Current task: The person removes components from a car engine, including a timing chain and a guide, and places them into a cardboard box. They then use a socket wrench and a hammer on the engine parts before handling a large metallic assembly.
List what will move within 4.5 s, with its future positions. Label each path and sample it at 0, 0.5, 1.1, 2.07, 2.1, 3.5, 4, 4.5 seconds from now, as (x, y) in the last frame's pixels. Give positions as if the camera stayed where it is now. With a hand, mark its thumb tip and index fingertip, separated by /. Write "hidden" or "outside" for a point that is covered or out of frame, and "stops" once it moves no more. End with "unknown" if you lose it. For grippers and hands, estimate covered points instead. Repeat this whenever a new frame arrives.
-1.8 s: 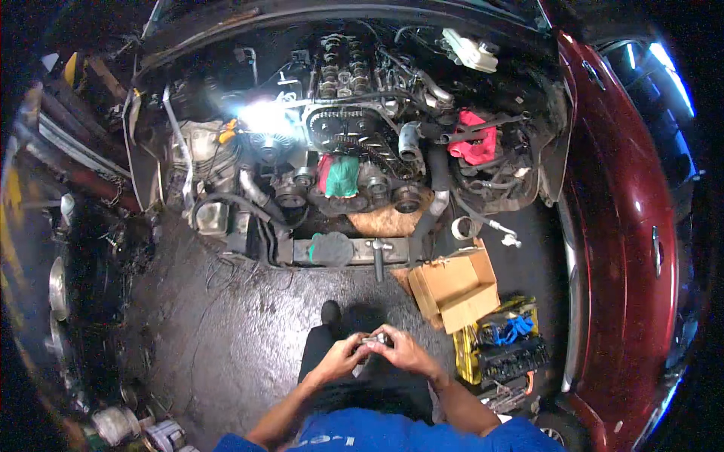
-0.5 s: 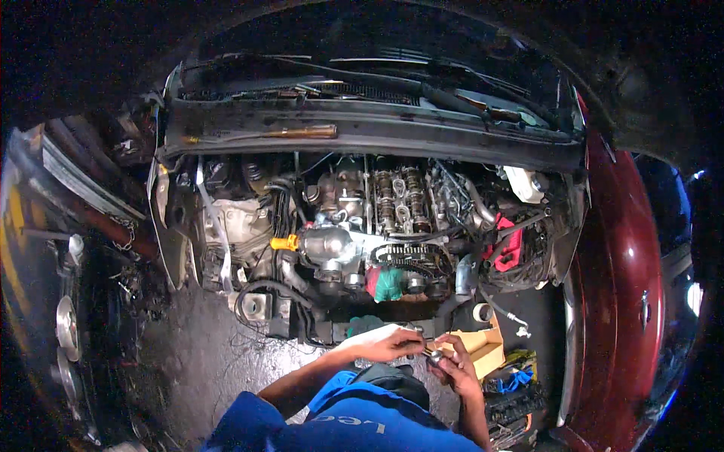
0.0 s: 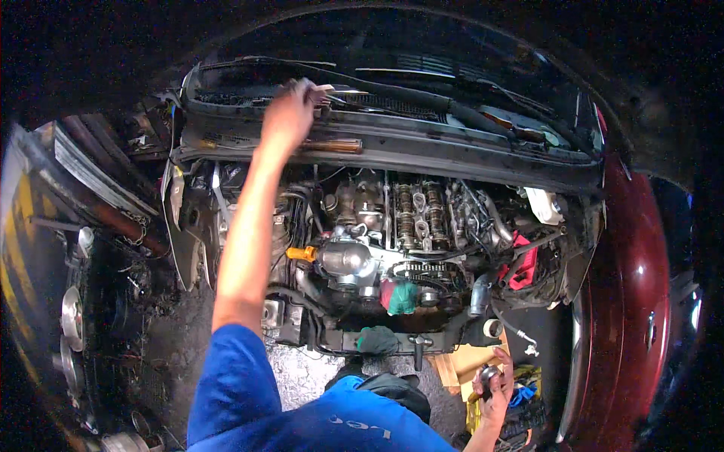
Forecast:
ratchet wrench with yellow handle: (486, 382) (455, 372) (442, 393) (443, 402) (442, 404) (429, 384) (412, 349) (421, 318)
long chrome socket: hidden hidden hidden (343, 100) (340, 98) (421, 369) (434, 323) (434, 299)
left hand: (319, 93)/(311, 96) (297, 91)/(306, 86) (299, 80)/(304, 71) (328, 95)/(324, 90) (334, 100)/(330, 93) (414, 366)/(412, 368) (410, 353)/(405, 349) (426, 318)/(421, 314)
right hand: (498, 378)/(497, 351) (456, 374)/(463, 355) (442, 391)/(443, 384) (440, 398)/(441, 391) (442, 400)/(442, 393) (435, 385)/(423, 368) (439, 329)/(438, 325) (439, 304)/(435, 304)

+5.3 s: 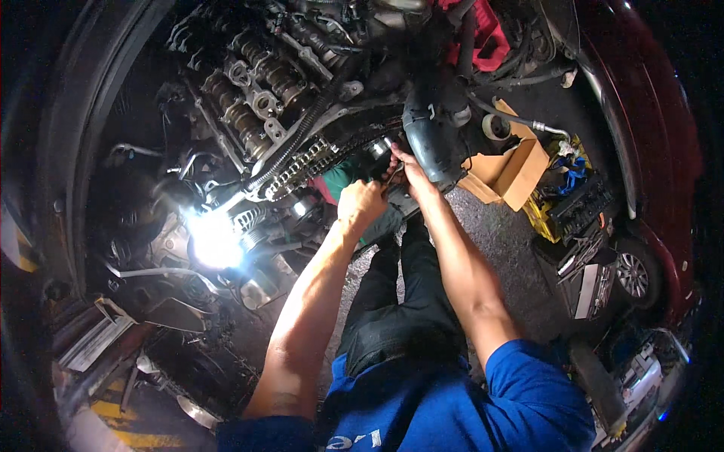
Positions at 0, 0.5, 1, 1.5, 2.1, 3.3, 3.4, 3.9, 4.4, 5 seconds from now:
ratchet wrench with yellow handle: (388, 181) (387, 182) (387, 180) (381, 183) (384, 188) (406, 202) (417, 219) (425, 242) stops
long chrome socket: (390, 145) (391, 145) (391, 143) (382, 148) (385, 153) (412, 153) (427, 171) (438, 200) (438, 199) (420, 206)
metal timing chain: (325, 163) (325, 163) (325, 163) (325, 163) (325, 163) (331, 161) (334, 159) (338, 157) (337, 160) (352, 150)
left hand: (383, 195)/(373, 194) (384, 195)/(372, 196) (379, 191)/(374, 193) (370, 199)/(367, 201) (383, 196)/(375, 197) (331, 159)/(322, 154) (333, 157)/(326, 150) (330, 164)/(333, 164) (327, 173)/(331, 173) (434, 247)/(419, 239)
right hand: (391, 141)/(390, 154) (391, 144)/(392, 155) (386, 138)/(389, 147) (377, 146)/(382, 147) (387, 152)/(381, 160) (411, 155)/(407, 154) (427, 171)/(423, 171) (441, 200)/(433, 200) (441, 196)/(432, 196) (426, 204)/(414, 206)

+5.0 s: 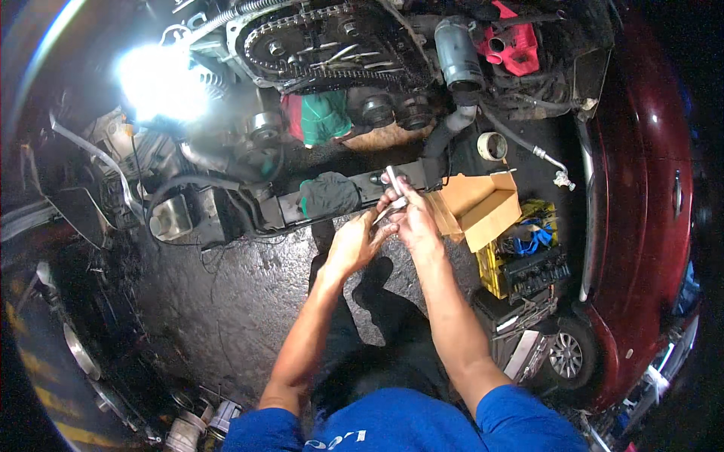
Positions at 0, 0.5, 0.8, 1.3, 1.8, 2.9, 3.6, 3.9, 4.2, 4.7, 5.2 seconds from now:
ratchet wrench with yellow handle: (382, 215) (352, 205) (335, 203) (328, 196) (323, 199) stops
long chrome socket: (394, 180) (365, 179) (380, 139) (403, 74) (394, 93) (394, 76) (400, 74) (396, 83) (400, 76) (394, 88) (401, 82)
left hand: (395, 229)/(378, 218) (371, 209)/(355, 203) (350, 205)/(333, 202) (341, 195)/(329, 186) (348, 190)/(332, 177) (343, 190)/(327, 179) unknown
right hand: (402, 178)/(386, 178) (371, 180)/(361, 182) (385, 141)/(376, 137) (404, 78)/(404, 76) (392, 95)/(403, 86) (392, 83)/(401, 77) (393, 83)/(402, 78) (393, 85)/(402, 79) (395, 83)/(404, 79) (389, 91)/(399, 83) (395, 83)/(406, 79)

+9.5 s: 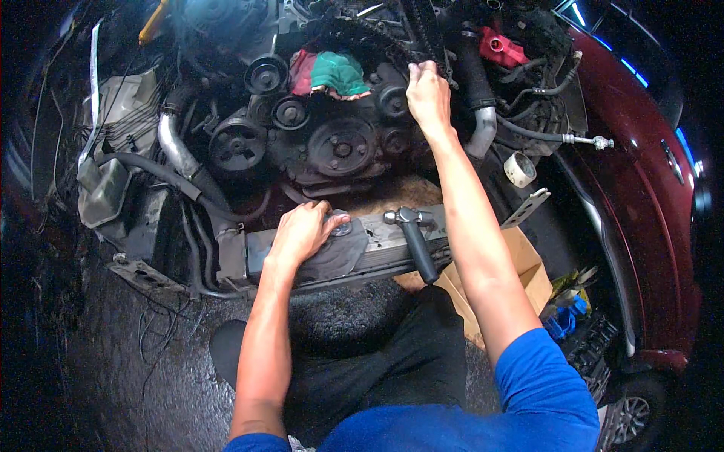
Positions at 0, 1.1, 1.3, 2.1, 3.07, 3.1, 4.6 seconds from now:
long chrome socket: (416, 68) (409, 69) (411, 63) (415, 66) (418, 80) (419, 80) (466, 229)
curved black timing chain guide: (365, 35) (365, 35) (373, 40) (371, 49) (370, 54) (371, 55) (408, 237)
metal timing chain: (373, 28) (373, 28) (373, 28) (375, 33) (406, 70) stops
left hand: (345, 219)/(326, 215) (365, 162)/(354, 158) (370, 56)/(362, 38) (349, 39)/(355, 23) (343, 62)/(345, 38) (344, 67)/(345, 42) (399, 264)/(381, 246)
right hand: (414, 71)/(421, 69) (405, 66)/(412, 74) (409, 67)/(418, 63) (411, 71)/(420, 62) (411, 82)/(419, 75) (413, 82)/(421, 75) (463, 226)/(466, 217)

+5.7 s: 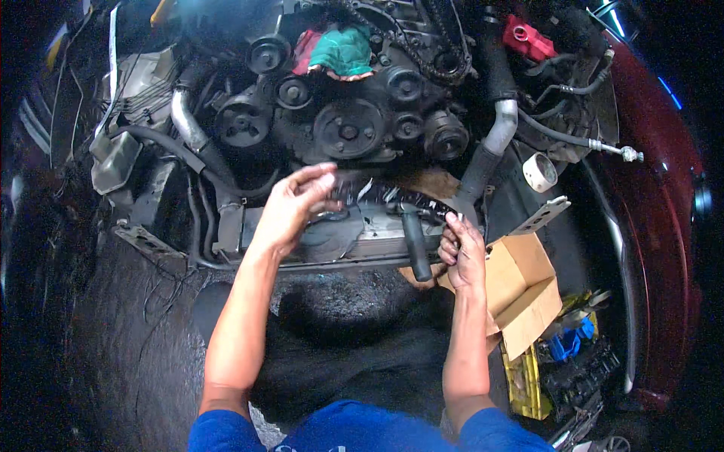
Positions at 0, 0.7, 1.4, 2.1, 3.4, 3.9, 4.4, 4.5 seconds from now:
long chrome socket: (458, 220) (451, 235) (446, 233) (446, 239) (520, 337) hidden hidden hidden
curved black timing chain guide: (390, 193) (383, 193) (378, 197) (383, 205) (542, 290) (510, 272) (508, 280) (512, 282)
left hand: (331, 180)/(335, 171) (320, 170)/(331, 158) (335, 180)/(330, 162) (322, 179)/(328, 174) (289, 175)/(288, 163) (264, 194)/(262, 182) (222, 215)/(222, 205) (216, 221)/(218, 211)
right hand: (452, 216)/(456, 223) (429, 235)/(444, 220) (423, 236)/(438, 219) (425, 241)/(440, 222) (531, 330)/(524, 333) (507, 290)/(501, 292) (505, 292)/(501, 297) (507, 294)/(502, 299)

